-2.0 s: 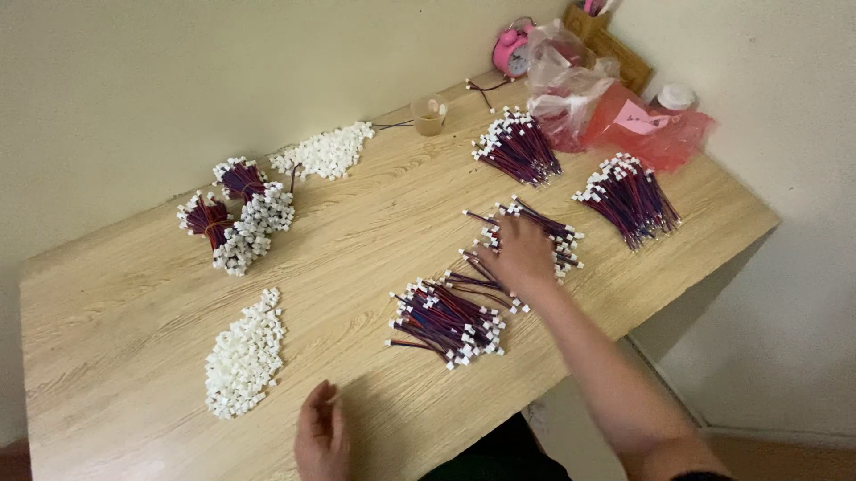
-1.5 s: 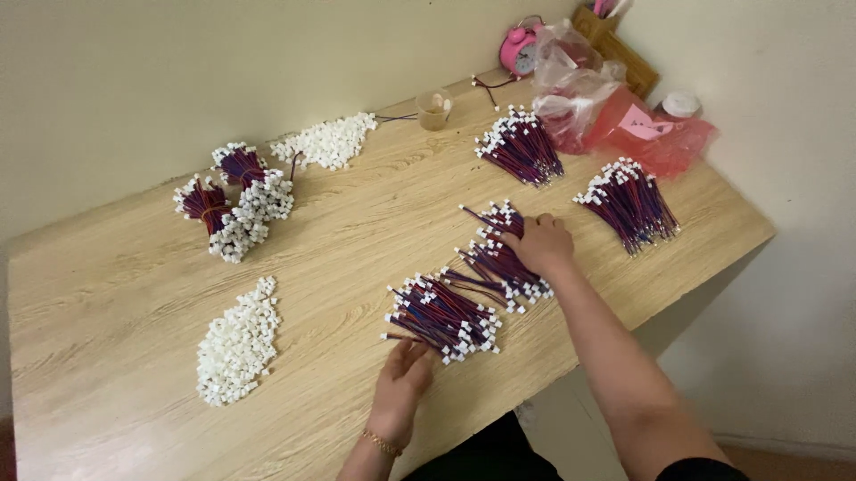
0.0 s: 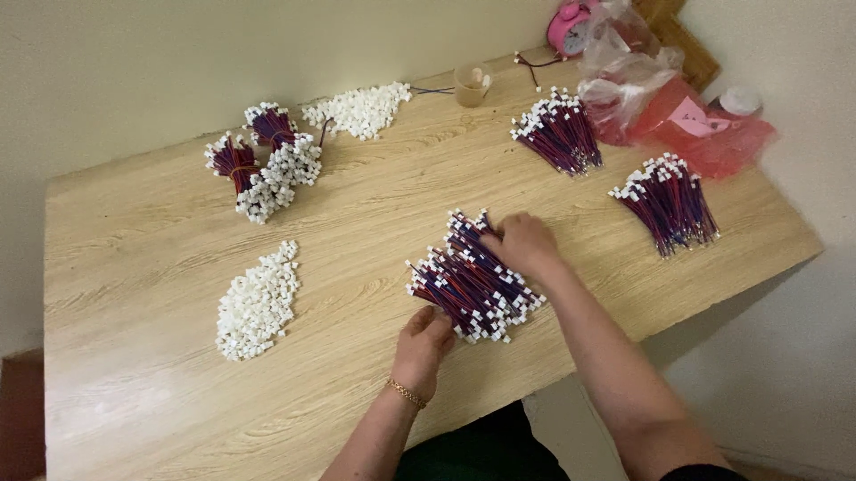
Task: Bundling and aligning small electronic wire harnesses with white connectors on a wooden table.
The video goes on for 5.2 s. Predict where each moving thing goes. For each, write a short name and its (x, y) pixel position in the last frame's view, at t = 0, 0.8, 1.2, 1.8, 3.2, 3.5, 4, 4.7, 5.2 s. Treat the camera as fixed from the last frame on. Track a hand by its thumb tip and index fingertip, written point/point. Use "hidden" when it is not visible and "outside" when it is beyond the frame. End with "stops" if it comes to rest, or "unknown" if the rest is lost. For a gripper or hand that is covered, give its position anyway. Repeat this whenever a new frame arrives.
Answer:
large bunch of purple wires with white connectors on both ends: (473, 281) (434, 306) (388, 268) (380, 290) (363, 299) (377, 339) (398, 376) (384, 356) (314, 308)
left hand: (450, 321)/(446, 316) (454, 293)/(447, 290) (412, 301)/(383, 258) (394, 310)/(365, 278) (396, 308)/(371, 278) (380, 322)/(390, 312) (372, 352)/(405, 330) (364, 320)/(392, 307) (279, 286)/(297, 270)
right hand: (480, 238)/(499, 232) (410, 275)/(413, 285) (398, 287)/(398, 231) (368, 317)/(378, 276) (345, 296)/(362, 243) (355, 269)/(369, 231) (344, 300)/(323, 282) (339, 308)/(327, 301) (395, 247)/(391, 235)

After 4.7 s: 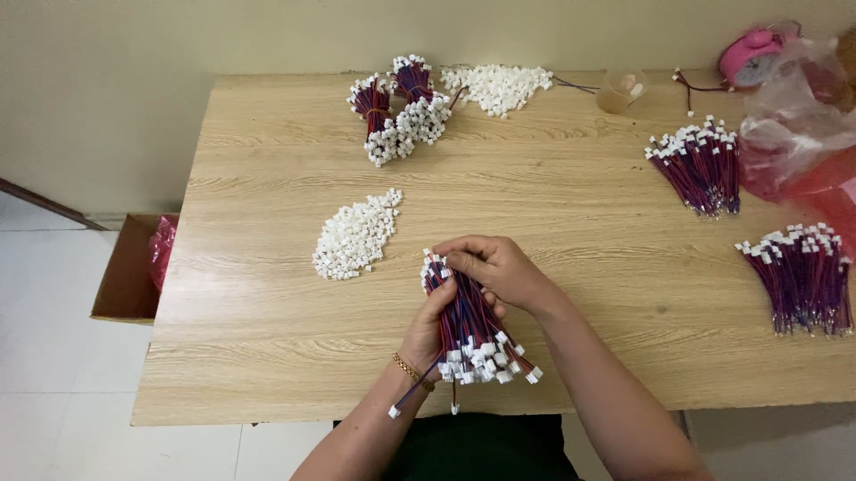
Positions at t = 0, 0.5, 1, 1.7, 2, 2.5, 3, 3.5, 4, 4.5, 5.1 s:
large bunch of purple wires with white connectors on both ends: (468, 321) (417, 256) (400, 239) (391, 233) (401, 238) (425, 251) (404, 249) (409, 251) (411, 251) (406, 254) (431, 272)
left hand: (458, 282)/(484, 280) (395, 225)/(412, 216) (372, 215)/(388, 214) (369, 211)/(374, 215) (380, 214)/(386, 219) (414, 224)/(433, 217) (389, 220)/(396, 223) (393, 222)/(402, 224) (398, 222)/(404, 226) (395, 222)/(402, 229) (431, 238)/(440, 235)
right hand: (447, 261)/(435, 253) (517, 224)/(514, 212) (425, 331)/(419, 313) (488, 301)/(486, 297) (481, 289)/(479, 291) (456, 239)/(459, 241) (471, 275)/(480, 260) (465, 307)/(459, 306) (481, 313)/(474, 309) (495, 298)/(497, 300) (484, 264)/(483, 262)

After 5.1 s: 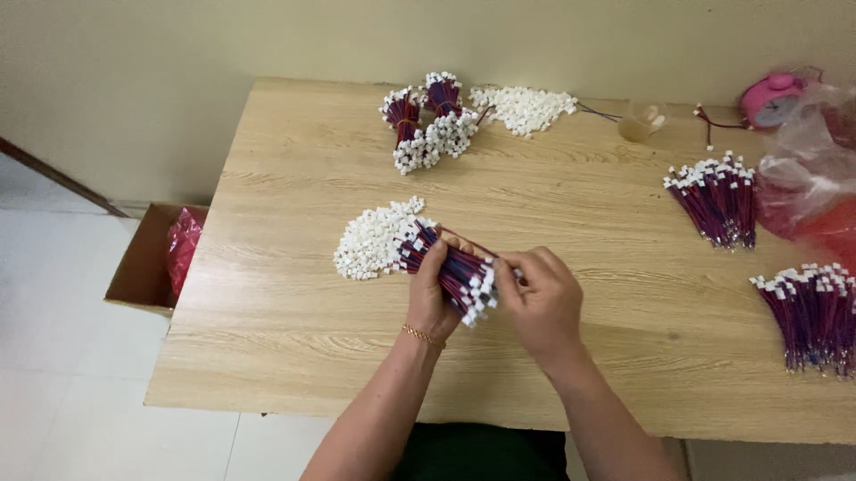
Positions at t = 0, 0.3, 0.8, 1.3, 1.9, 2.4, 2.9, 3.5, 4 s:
large bunch of purple wires with white connectors on both ends: (448, 270) (439, 273) (435, 273) (421, 268) (462, 285) (405, 255) (427, 258) (449, 255) (440, 259)
left hand: (451, 237)/(458, 236) (449, 250)/(455, 240) (443, 252)/(438, 229) (451, 254)/(445, 256) (474, 309)/(457, 270) (414, 234)/(414, 228) (432, 247)/(417, 226) (449, 242)/(462, 241) (460, 250)/(448, 232)
right hand: (502, 263)/(501, 262) (477, 271)/(484, 272) (474, 279)/(470, 272) (493, 269)/(495, 242) (441, 312)/(447, 267) (506, 257)/(486, 229) (483, 268)/(486, 237) (513, 253)/(500, 228) (503, 260)/(484, 231)

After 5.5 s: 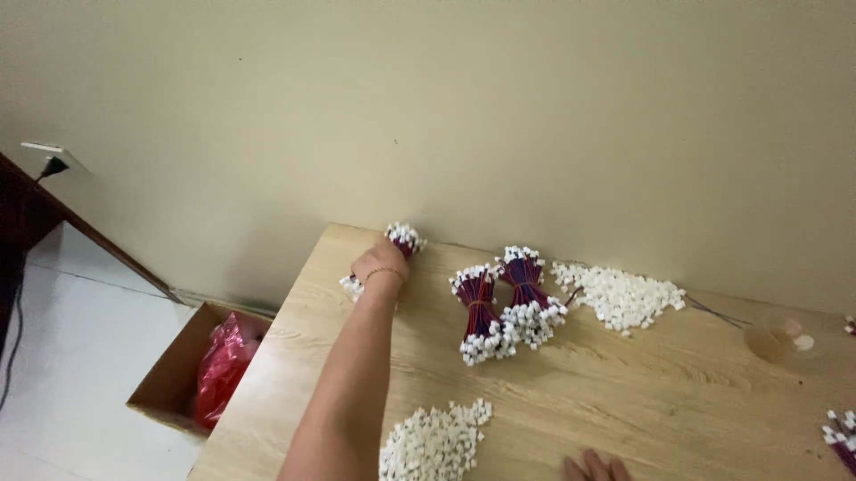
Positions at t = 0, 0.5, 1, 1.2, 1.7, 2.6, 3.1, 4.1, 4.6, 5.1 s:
rubber-banded red and purple wire bundle: (479, 311) (479, 311) (479, 311) (479, 311) (490, 295) (486, 263) stops
rubber-banded blue and purple wire bundle: (527, 293) (527, 293) (527, 293) (527, 293) (527, 293) (530, 280) (530, 277) stops
fan-shaped bunch of purple wires with white connectors on one end: (844, 444) (844, 444) (844, 444) (844, 444) (844, 444) (844, 444) (844, 444) (844, 444) outside (802, 425)
left hand: (391, 258)/(388, 253) (423, 264)/(379, 222) (434, 260)/(383, 228) (444, 259)/(390, 220) (507, 292)/(471, 254) (528, 278)/(496, 235) (528, 310)/(566, 285) outside unknown

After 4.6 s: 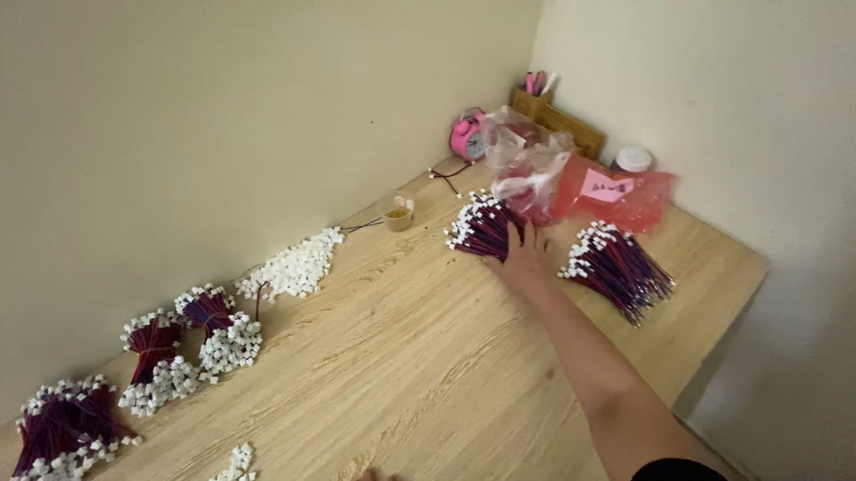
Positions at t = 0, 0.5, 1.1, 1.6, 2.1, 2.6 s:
fan-shaped bunch of purple wires with white connectors on one end: (490, 228) (466, 256) (366, 448) (372, 433) (355, 389) (359, 384)
right hand: (484, 256)/(513, 225) (472, 288)/(480, 262) outside outside (395, 456)/(384, 436) (392, 447)/(381, 431)

